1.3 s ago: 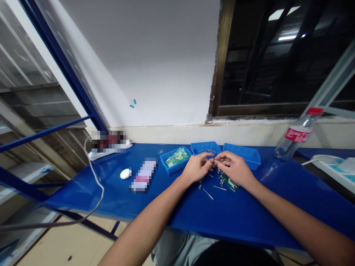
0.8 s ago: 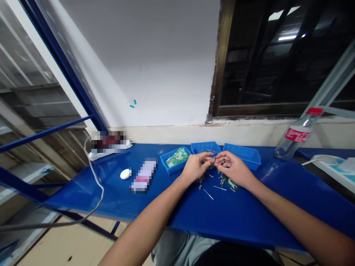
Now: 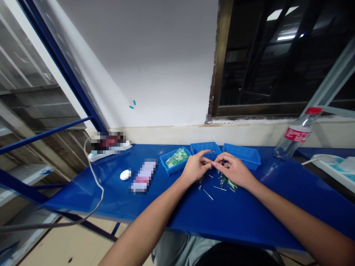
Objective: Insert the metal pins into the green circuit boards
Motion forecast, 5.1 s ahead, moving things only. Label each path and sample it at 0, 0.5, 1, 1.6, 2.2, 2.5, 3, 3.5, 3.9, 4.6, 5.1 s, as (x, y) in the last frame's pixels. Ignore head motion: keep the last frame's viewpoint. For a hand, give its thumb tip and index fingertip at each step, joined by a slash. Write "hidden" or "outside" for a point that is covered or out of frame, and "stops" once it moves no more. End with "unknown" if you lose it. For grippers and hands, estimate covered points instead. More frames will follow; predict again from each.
pile of metal pins: (212, 178) (212, 178) (212, 178) (203, 176) (209, 169) (206, 172) (216, 175) stops
left hand: (212, 166)/(213, 151) (213, 157)/(211, 147) (217, 160)/(214, 148) (204, 150)/(205, 146) (207, 151)/(209, 148) (207, 152)/(210, 150) (213, 158)/(215, 159) (214, 163)/(213, 155) (216, 165)/(214, 156) (215, 163)/(214, 157) (212, 164)/(215, 160)
right hand: (214, 163)/(215, 165) (217, 161)/(216, 168) (217, 160)/(214, 161) (205, 175)/(201, 174) (202, 185)/(193, 181) (207, 178)/(203, 179) (213, 165)/(210, 164) (217, 161)/(215, 161) (216, 161)/(216, 161) (218, 163)/(214, 161) (216, 163)/(213, 163)

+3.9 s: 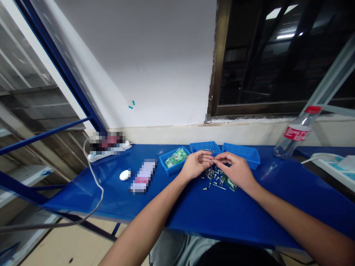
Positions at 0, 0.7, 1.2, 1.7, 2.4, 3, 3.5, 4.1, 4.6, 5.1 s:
small metal pin: (213, 159) (212, 160) (212, 160) (213, 160) (213, 160) (214, 159) (213, 161) (223, 152) hidden hidden
left hand: (215, 165)/(213, 156) (214, 163)/(213, 156) (212, 164)/(214, 160) (210, 166)/(213, 159) (214, 164)/(213, 157) (213, 160)/(212, 153) (212, 165)/(212, 153) (213, 165)/(215, 160) (213, 167)/(218, 164) (214, 171)/(216, 170)
right hand: (216, 161)/(215, 161) (218, 163)/(213, 161) (216, 163)/(212, 163) (215, 164)/(215, 162) (217, 163)/(213, 161) (217, 162)/(213, 161) (215, 163)/(214, 161) (225, 155)/(222, 153) (227, 156)/(225, 155) (224, 156)/(222, 156)

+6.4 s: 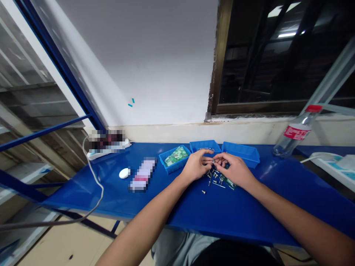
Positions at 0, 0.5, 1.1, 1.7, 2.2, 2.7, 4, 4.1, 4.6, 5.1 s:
small metal pin: (213, 160) (213, 160) (212, 161) (213, 159) (212, 160) (227, 148) hidden hidden hidden hidden
left hand: (212, 166)/(215, 154) (215, 164)/(217, 161) (209, 165)/(212, 160) (215, 162)/(214, 162) (211, 165)/(212, 158) (214, 165)/(216, 160) (212, 159)/(215, 158) (210, 158)/(212, 157) (211, 157)/(211, 152) (216, 162)/(220, 155)
right hand: (216, 163)/(213, 160) (218, 163)/(215, 162) (215, 163)/(213, 160) (216, 162)/(213, 161) (214, 163)/(214, 162) (228, 151)/(225, 149) (219, 157)/(216, 154) (217, 160)/(214, 155) (216, 160)/(215, 157) (222, 152)/(218, 148)

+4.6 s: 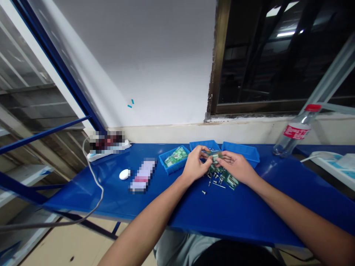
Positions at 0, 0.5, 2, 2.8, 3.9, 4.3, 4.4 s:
small green circuit board: (214, 157) (219, 157) (207, 155) (210, 156) (213, 152) (182, 152) (183, 154)
left hand: (211, 158)/(211, 152) (216, 163)/(220, 155) (216, 158)/(215, 156) (219, 164)/(218, 156) (212, 157)/(210, 151) (180, 151)/(182, 149) (182, 152)/(181, 154)
right hand: (216, 160)/(215, 158) (222, 152)/(218, 148) (215, 163)/(214, 156) (217, 158)/(216, 156) (218, 156)/(216, 153) (216, 161)/(213, 159) (214, 165)/(212, 163)

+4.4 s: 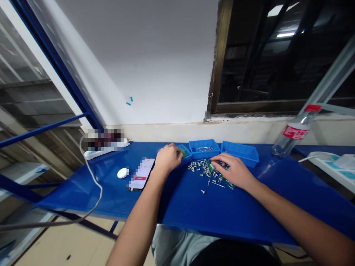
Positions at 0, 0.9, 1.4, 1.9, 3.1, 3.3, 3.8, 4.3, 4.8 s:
small green circuit board: hidden (214, 157) (215, 154) (213, 160) (218, 154) (213, 155) (208, 153) (213, 154) (217, 153)
left hand: (181, 151)/(180, 153) (215, 163)/(215, 153) (214, 162)/(215, 150) (213, 164)/(218, 156) (217, 161)/(215, 155) (218, 164)/(218, 153) (212, 157)/(212, 152) (216, 162)/(209, 152) (217, 162)/(214, 154)
right hand: (214, 164)/(211, 162) (222, 155)/(217, 155) (217, 158)/(218, 154) (220, 153)/(217, 147) (218, 157)/(219, 154) (214, 165)/(212, 154) (218, 156)/(217, 152) (216, 159)/(215, 159) (217, 158)/(218, 155)

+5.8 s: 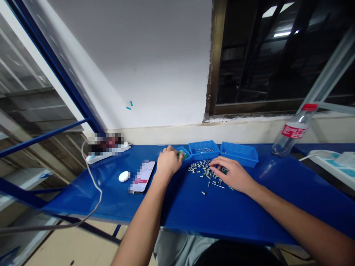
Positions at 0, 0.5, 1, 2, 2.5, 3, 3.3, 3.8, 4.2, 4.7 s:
pile of metal pins: (204, 170) (209, 166) (207, 165) (209, 169) (216, 175) stops
left hand: (182, 154)/(179, 156) (195, 152)/(197, 148) (203, 158)/(206, 156) (208, 160)/(211, 159) (207, 157)/(209, 158) (213, 162)/(214, 162) (210, 165)/(212, 162) (211, 164)/(210, 155) (212, 165)/(213, 163) (209, 166)/(210, 159)
right hand: (212, 169)/(208, 168) (206, 204)/(195, 192) (204, 178)/(200, 177) (208, 170)/(204, 170) (210, 165)/(209, 161) stops

